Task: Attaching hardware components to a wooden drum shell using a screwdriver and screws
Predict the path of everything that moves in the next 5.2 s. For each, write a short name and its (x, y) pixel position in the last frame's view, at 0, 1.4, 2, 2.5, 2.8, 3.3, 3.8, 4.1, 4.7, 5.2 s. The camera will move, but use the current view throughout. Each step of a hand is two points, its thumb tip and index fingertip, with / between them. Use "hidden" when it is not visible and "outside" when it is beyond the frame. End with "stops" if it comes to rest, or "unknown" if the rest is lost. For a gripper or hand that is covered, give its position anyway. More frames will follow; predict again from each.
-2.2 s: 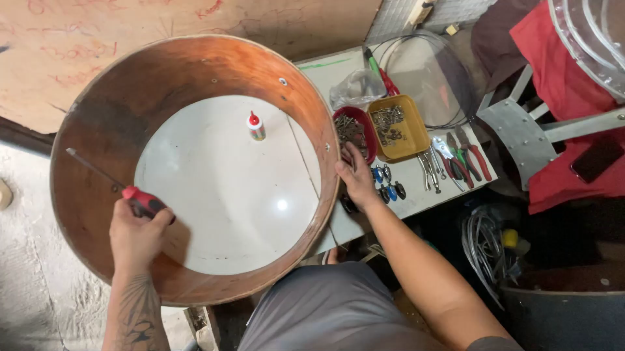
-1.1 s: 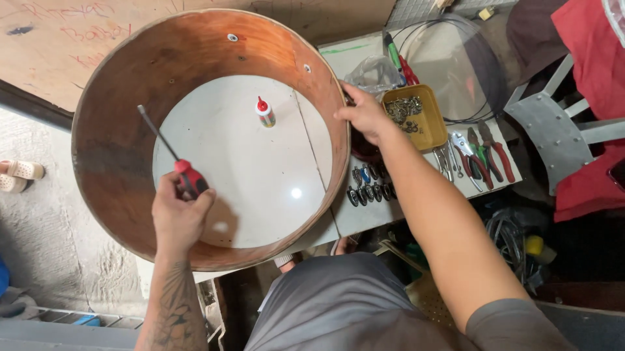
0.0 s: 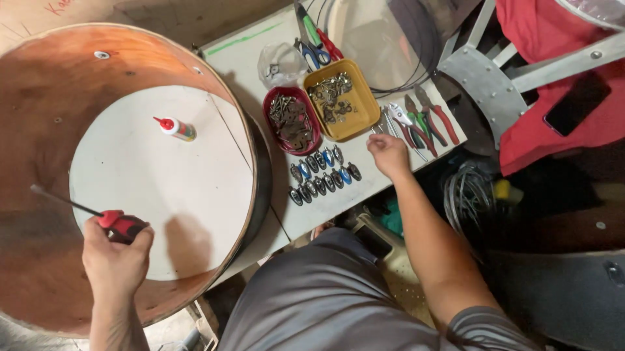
red and black screwdriver: (103, 215) (305, 220) (304, 220) (316, 208) (316, 206) (310, 210) (303, 215) stops
chrome drum lug: (353, 172) (359, 157) (362, 160) (362, 160) (362, 160) (362, 160) (362, 160) (362, 160) (360, 162) (372, 152)
small metal screw: hidden hidden hidden hidden hidden (351, 132) (337, 139) (327, 147) (241, 178) hidden
left hand: (147, 231)/(118, 221) (298, 225)/(302, 216) (283, 231)/(285, 215) (323, 222)/(310, 200) (318, 221)/(309, 198) (329, 146)/(329, 128) (331, 142)/(331, 135) (318, 149)/(320, 142) (239, 192)/(233, 178) (217, 188)/(217, 183)
right hand: (369, 145)/(368, 140) (359, 159)/(361, 155) (343, 104)/(340, 104) (332, 97)/(335, 100) (343, 97)/(339, 101) (353, 124)/(347, 127) (350, 131)/(344, 127) (342, 105)/(346, 91) (362, 171)/(361, 153) (372, 158)/(372, 151)

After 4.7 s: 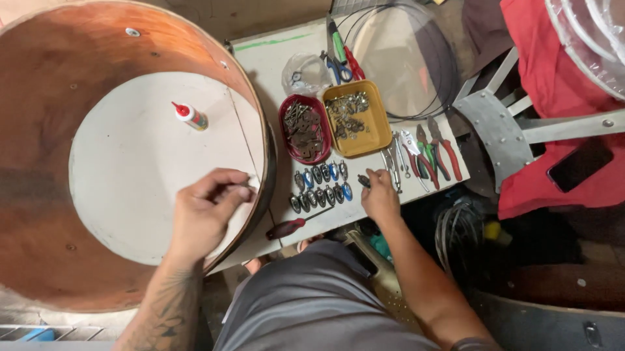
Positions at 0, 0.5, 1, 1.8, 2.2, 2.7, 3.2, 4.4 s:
chrome drum lug: (364, 181) (378, 174) hidden hidden hidden hidden hidden (314, 212)
small metal screw: (251, 177) hidden hidden hidden hidden hidden hidden (233, 164)
left hand: (246, 191)/(243, 176) (221, 182)/(222, 177) (207, 169)/(204, 162) (188, 161)/(190, 157) (191, 163)/(194, 161) (193, 169)/(191, 163) (235, 186)/(237, 184) (282, 195)/(286, 172)
right hand: (365, 190)/(367, 172) (377, 179)/(379, 172) (305, 78)/(302, 73) (301, 80)/(300, 78) (301, 83)/(303, 83) (304, 73)/(307, 77) (312, 76)/(313, 78) (304, 186)/(305, 185)

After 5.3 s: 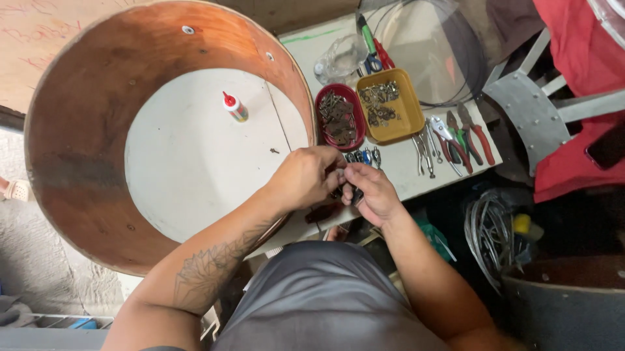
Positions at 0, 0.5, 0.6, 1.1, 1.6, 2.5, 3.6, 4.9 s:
red and black screwdriver: (325, 211) (325, 211) (325, 211) (332, 215) (298, 139) (235, 128) stops
small white bottle with red nozzle: (235, 108) (235, 108) (235, 108) (235, 108) (235, 108) (233, 110) (272, 146) (277, 147)
chrome drum lug: (354, 193) hidden hidden hidden (370, 186) (384, 201) (343, 152) (339, 155)
small metal washer: (342, 172) (294, 169) (287, 169) (253, 167) stops
left hand: (339, 177)/(340, 166) (256, 169)/(255, 168) (257, 170)/(254, 166) (252, 142)/(249, 136) (266, 135)/(274, 125) (249, 120)/(226, 100) (265, 148)/(285, 129) (268, 143)/(290, 134)
right hand: (348, 172)/(344, 172) (340, 224)/(341, 211) (333, 226)/(331, 208) (334, 229)/(341, 213) (329, 186)/(342, 146) (384, 212)/(384, 184) (341, 167)/(350, 140) (336, 169)/(346, 145)

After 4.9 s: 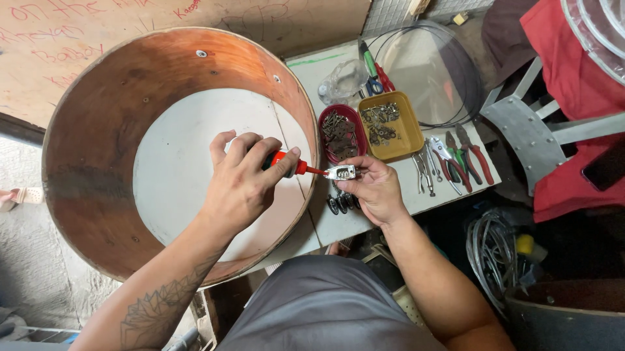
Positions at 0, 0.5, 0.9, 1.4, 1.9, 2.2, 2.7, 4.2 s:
small white bottle with red nozzle: (284, 164) (282, 160) (244, 129) (240, 131) (236, 139) stops
chrome drum lug: (342, 173) (340, 169) (352, 162) (376, 168) (372, 170) (372, 172) (374, 179) (333, 130)
small metal screw: (279, 167) (279, 167) (279, 167) (279, 167) (279, 167) hidden hidden (311, 150)
small metal washer: (259, 183) (259, 183) (259, 183) (259, 183) hidden hidden hidden (310, 152)
left hand: (275, 160)/(296, 152) (271, 157)/(292, 149) (248, 145)/(242, 116) (252, 146)/(232, 123) (259, 169)/(260, 163) (281, 175)/(280, 167) (264, 174)/(267, 172) (310, 156)/(306, 151)
right hand: (340, 185)/(349, 162) (338, 183)/(347, 160) (350, 174)/(360, 153) (375, 180)/(384, 159) (373, 180)/(381, 160) (373, 182)/(380, 162) (375, 189)/(382, 169) (329, 140)/(344, 126)

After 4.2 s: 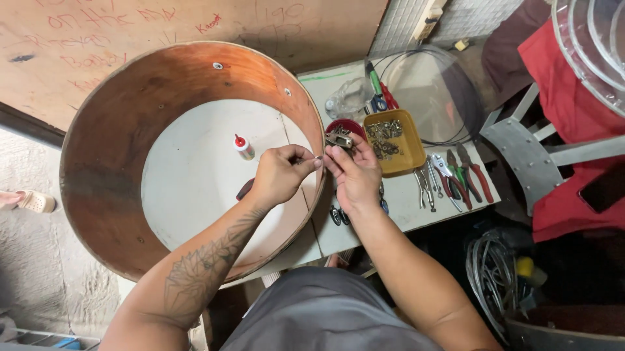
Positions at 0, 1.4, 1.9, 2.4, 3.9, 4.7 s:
chrome drum lug: (340, 140) (326, 146) (321, 150) (321, 145) (372, 177) (345, 155)
left hand: (317, 164)/(313, 159) (303, 166)/(309, 157) (309, 165)/(299, 160) (308, 168)/(310, 162) (316, 155)/(318, 157) (315, 154)/(311, 147)
right hand: (336, 149)/(350, 137) (319, 155)/(337, 140) (314, 160)/(332, 143) (316, 155)/(332, 138) (368, 184)/(383, 172) (340, 166)/(346, 147)

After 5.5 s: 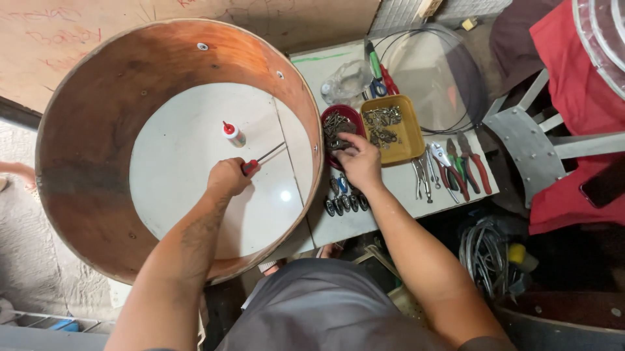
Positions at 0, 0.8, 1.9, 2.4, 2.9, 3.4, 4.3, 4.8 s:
red and black screwdriver: (255, 164) (270, 163) (266, 156) (268, 158) (268, 153) stops
left hand: (248, 183)/(244, 171) (255, 179)/(258, 163) (253, 169)/(258, 151) (260, 168)/(254, 148) (245, 144)/(244, 145) (243, 142)/(244, 146) (242, 140)/(245, 149) (238, 137)/(244, 147)

